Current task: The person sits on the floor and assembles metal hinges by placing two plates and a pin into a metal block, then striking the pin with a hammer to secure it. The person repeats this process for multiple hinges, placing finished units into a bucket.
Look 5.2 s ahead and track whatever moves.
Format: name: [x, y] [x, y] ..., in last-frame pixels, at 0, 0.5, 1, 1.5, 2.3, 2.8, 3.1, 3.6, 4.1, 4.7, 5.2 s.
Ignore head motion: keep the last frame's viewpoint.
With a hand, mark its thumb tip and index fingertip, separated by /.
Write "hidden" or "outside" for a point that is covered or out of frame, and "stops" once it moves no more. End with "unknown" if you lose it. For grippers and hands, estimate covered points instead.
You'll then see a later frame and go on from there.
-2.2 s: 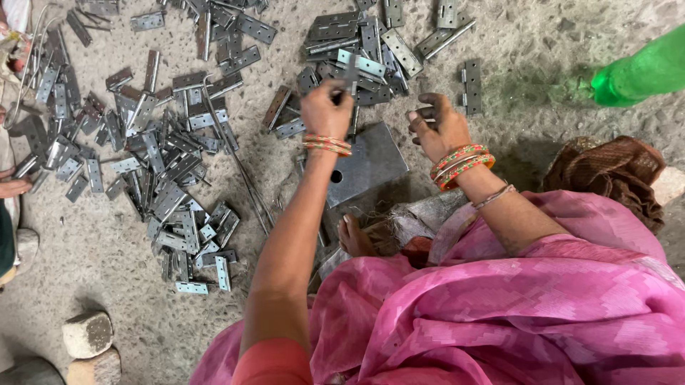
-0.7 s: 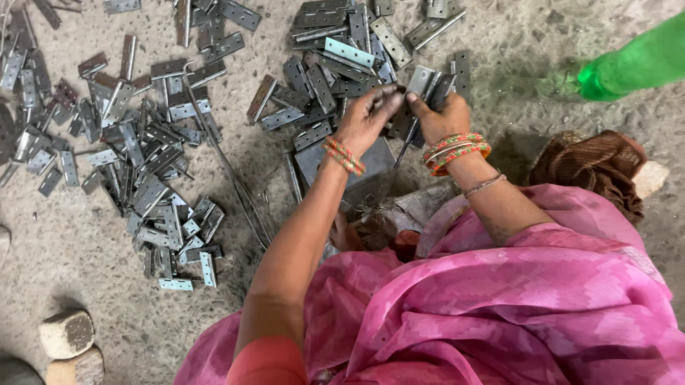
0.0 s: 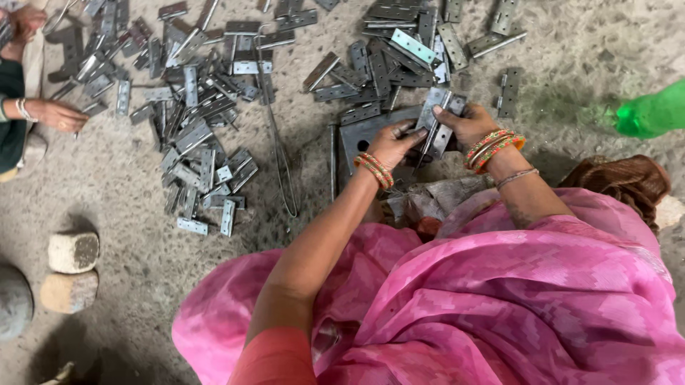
long steel bolt used as a hammer: [333, 160] [333, 160] [336, 156] [332, 133] [386, 136] [394, 140] [349, 131] [304, 154] [311, 164] stops
steel hinge with pin: [439, 120] [413, 117] [405, 130] [404, 129] [410, 136] [416, 137] [412, 131] [406, 135] [370, 161] [400, 144] [401, 140]
left hand: [423, 131]/[421, 124] [330, 177]/[323, 170] [343, 183]/[334, 176] [339, 151]/[334, 157] [377, 170]/[372, 159] [382, 166]/[377, 159] [348, 158]/[347, 156] [322, 169]/[312, 171] [360, 171]/[364, 173] [387, 169]/[385, 163] [353, 142]/[355, 137]
right hand: [435, 110]/[433, 110] [418, 103]/[422, 92] [419, 117]/[423, 102] [413, 124]/[414, 107] [409, 134]/[409, 119] [412, 130]/[417, 118] [415, 126]/[423, 120] [412, 116]/[418, 124] [368, 155]/[375, 150] [420, 139]/[425, 121] [433, 120]/[436, 104]

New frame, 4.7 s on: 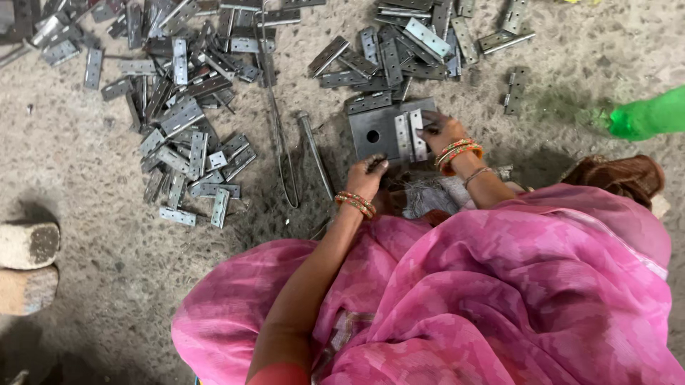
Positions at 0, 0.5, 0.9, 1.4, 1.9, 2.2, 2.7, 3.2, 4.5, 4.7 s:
folded steel hinge with pin: [369, 103] [369, 103] [369, 103] [374, 103] [377, 91] [398, 71] [421, 133] [426, 164] [434, 162] [439, 161]
left hand: [384, 162]/[382, 156] [352, 132]/[353, 127] [375, 127]/[375, 123] [393, 125]/[394, 119] [395, 115]/[393, 108] [389, 114]/[384, 110] [431, 147]/[429, 137] [428, 178]/[426, 158] [415, 167]/[413, 153] [423, 175]/[419, 159]
right hand: [418, 133]/[422, 115] [432, 114]/[436, 99] [390, 100]/[385, 86] [397, 96]/[398, 87] [397, 86]/[400, 69] [408, 63]/[415, 52] [442, 124]/[442, 112] [441, 146]/[446, 131] [442, 148]/[441, 140] [437, 155]/[441, 143]

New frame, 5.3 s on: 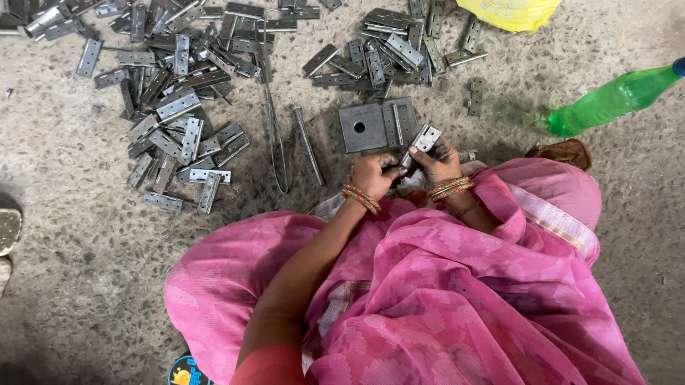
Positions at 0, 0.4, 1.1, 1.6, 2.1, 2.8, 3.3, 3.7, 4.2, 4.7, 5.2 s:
folded steel hinge with pin: [421, 147] [418, 149] [407, 149] [445, 103] [448, 121] stops
left hand: [404, 172]/[396, 161] [407, 175]/[398, 165] [393, 175]/[388, 168] [362, 153]/[366, 153] [356, 152]/[361, 151] [363, 148]/[367, 146] [367, 144]/[372, 142] [367, 140]/[371, 138] [371, 138]/[374, 137] [367, 140]/[371, 138] [371, 132]/[375, 134]
right hand: [414, 149]/[418, 139] [415, 146]/[415, 143] [399, 150]/[400, 142] [428, 104]/[437, 94] [438, 126]/[450, 116] [434, 109]/[440, 101] [387, 104]/[407, 92] [388, 99]/[408, 91] [409, 95]/[421, 92] [389, 103]/[410, 95] [400, 104]/[409, 105]

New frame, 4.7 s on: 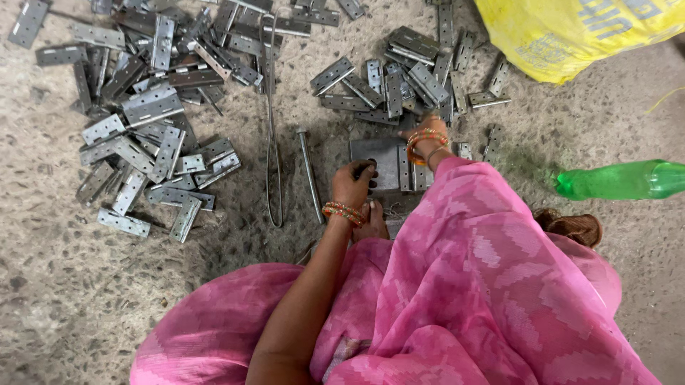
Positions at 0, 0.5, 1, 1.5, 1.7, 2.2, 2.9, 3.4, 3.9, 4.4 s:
grey steel hinge with pin: [410, 124] [404, 128] [350, 162] [358, 138] [356, 147] [410, 178] [400, 167] [395, 117] [347, 126] [348, 148]
left hand: [370, 168]/[374, 165] [376, 161]/[379, 162] [351, 161]/[350, 157] [328, 157]/[316, 147] [330, 165]/[319, 158] [387, 189]/[372, 178] [363, 179]/[365, 171] [345, 139]/[351, 142] [323, 141]/[320, 145] [322, 151]/[319, 163]
right hand: [396, 128]/[419, 121] [409, 133]/[416, 133] [408, 175]/[403, 160] [401, 156]/[402, 147] [391, 158]/[395, 149] [381, 166]/[391, 158] [386, 171]/[394, 144] [394, 158]/[399, 147] [385, 172]/[387, 156] [386, 173]/[387, 157]

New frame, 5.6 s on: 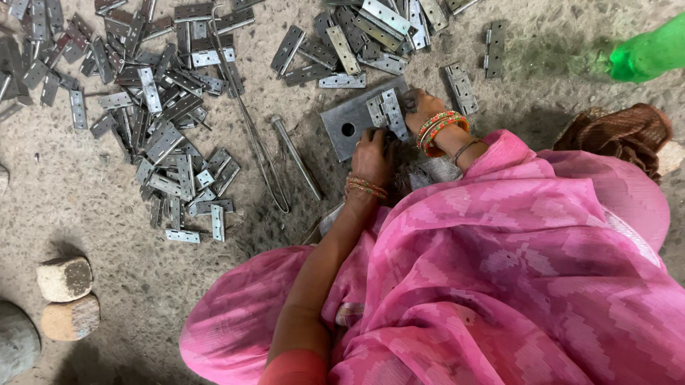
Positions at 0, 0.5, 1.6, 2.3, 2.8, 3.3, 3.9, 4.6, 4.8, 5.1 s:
grey steel hinge with pin: [387, 115] [387, 119] [387, 119] [387, 119] [387, 119] [387, 119] [387, 119] [377, 104] [381, 117] [384, 115]
left hand: [394, 143]/[385, 133] [366, 132]/[362, 129] [604, 170]/[620, 159] outside [323, 93]/[345, 89] [319, 109]/[340, 106] [330, 103]/[347, 103] [389, 110]/[379, 102] [388, 121]/[374, 108] [397, 139]/[388, 113]
right hand: [410, 114]/[414, 96] [422, 93]/[428, 71] outside outside [461, 28]/outside [398, 48]/[402, 19] [405, 37]/[412, 16] [395, 112]/[396, 97] [401, 120]/[407, 106] [409, 117]/[411, 103]

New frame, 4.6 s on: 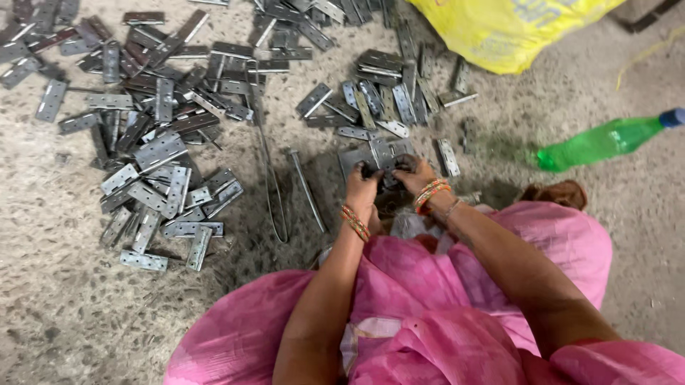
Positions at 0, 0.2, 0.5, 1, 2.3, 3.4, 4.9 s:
grey steel hinge with pin: [384, 156] [384, 168] [384, 168] [386, 169] [387, 175] [371, 172] [370, 179]
dark steel hinge with pin: hidden hidden hidden hidden [412, 129] [320, 140] [330, 150]
left hand: [385, 166]/[374, 160] [381, 176]/[369, 163] [384, 193]/[378, 170] [388, 194]/[384, 176] [385, 185]/[381, 174] [336, 154]/[322, 140] [332, 163]/[333, 165]
right hand: [388, 169]/[388, 158] [391, 176]/[395, 168] [397, 175]/[399, 165] [412, 131]/[416, 124] [412, 126]/[420, 116] [380, 182]/[399, 155] [371, 197]/[389, 159]

